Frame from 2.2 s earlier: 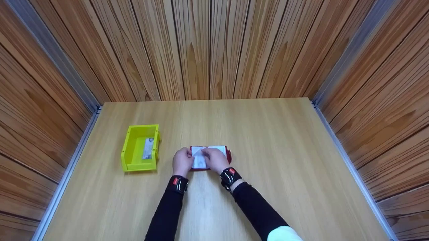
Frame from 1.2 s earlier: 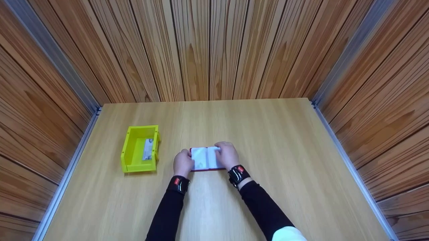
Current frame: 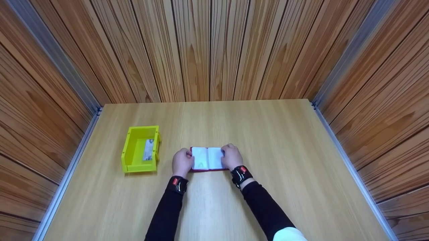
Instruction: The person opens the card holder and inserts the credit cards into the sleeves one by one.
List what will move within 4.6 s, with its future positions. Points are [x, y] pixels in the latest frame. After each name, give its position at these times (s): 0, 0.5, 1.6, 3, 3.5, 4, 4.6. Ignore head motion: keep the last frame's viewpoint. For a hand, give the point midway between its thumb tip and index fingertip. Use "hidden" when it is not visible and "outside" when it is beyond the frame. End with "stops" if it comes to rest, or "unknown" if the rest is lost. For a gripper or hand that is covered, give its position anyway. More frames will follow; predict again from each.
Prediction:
left hand: [195, 157] [189, 147] [145, 143] [148, 152] stops

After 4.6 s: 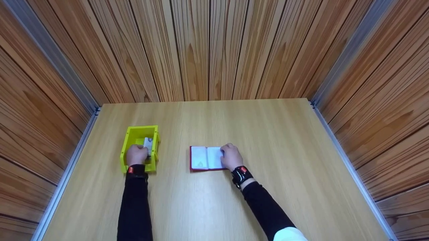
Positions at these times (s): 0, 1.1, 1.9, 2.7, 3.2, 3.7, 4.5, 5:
white credit card: [147, 147] [148, 141] [146, 130] [168, 129] [187, 134] [204, 145] [209, 147] [211, 148]
left hand: [147, 149] [148, 147] [145, 135] [165, 133] [184, 139] [200, 149] [206, 151] [199, 150]
right hand: [225, 154] [225, 154] [225, 154] [224, 146] [220, 141] [217, 143] [218, 143] [221, 145]

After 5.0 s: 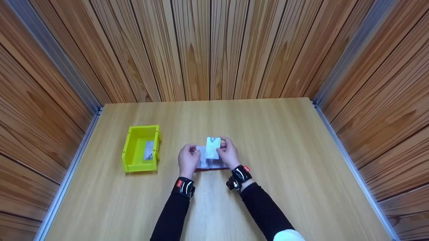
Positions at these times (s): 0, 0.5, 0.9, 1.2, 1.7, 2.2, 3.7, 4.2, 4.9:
white credit card: [212, 148] [214, 151] [214, 155] [214, 155] [213, 156] [210, 155] [202, 157] stops
right hand: [222, 144] [223, 147] [223, 149] [222, 150] [222, 150] [219, 151] [209, 156] [216, 150] [224, 148]

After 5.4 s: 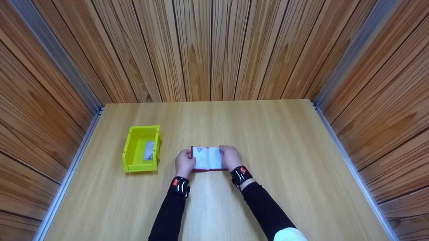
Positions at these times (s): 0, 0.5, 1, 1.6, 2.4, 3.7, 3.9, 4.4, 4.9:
right hand: [223, 151] [221, 152] [216, 154] [210, 156] [209, 156] [211, 153] [217, 152] [224, 152] [225, 157]

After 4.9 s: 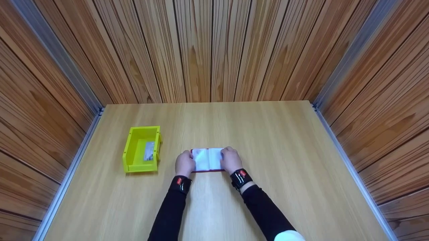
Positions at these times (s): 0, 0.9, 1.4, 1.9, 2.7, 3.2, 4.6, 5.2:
left hand: [195, 160] [194, 153] [174, 138] [154, 139] [147, 148] [149, 152] stops

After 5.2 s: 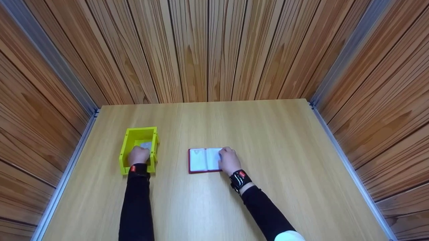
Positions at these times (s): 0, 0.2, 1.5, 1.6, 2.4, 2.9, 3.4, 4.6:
white credit card: [145, 147] [147, 147] [149, 147] [149, 146] [148, 143] [148, 133] [160, 127] [189, 145]
left hand: [148, 154] [148, 154] [149, 153] [150, 151] [148, 148] [147, 136] [158, 129] [186, 147]

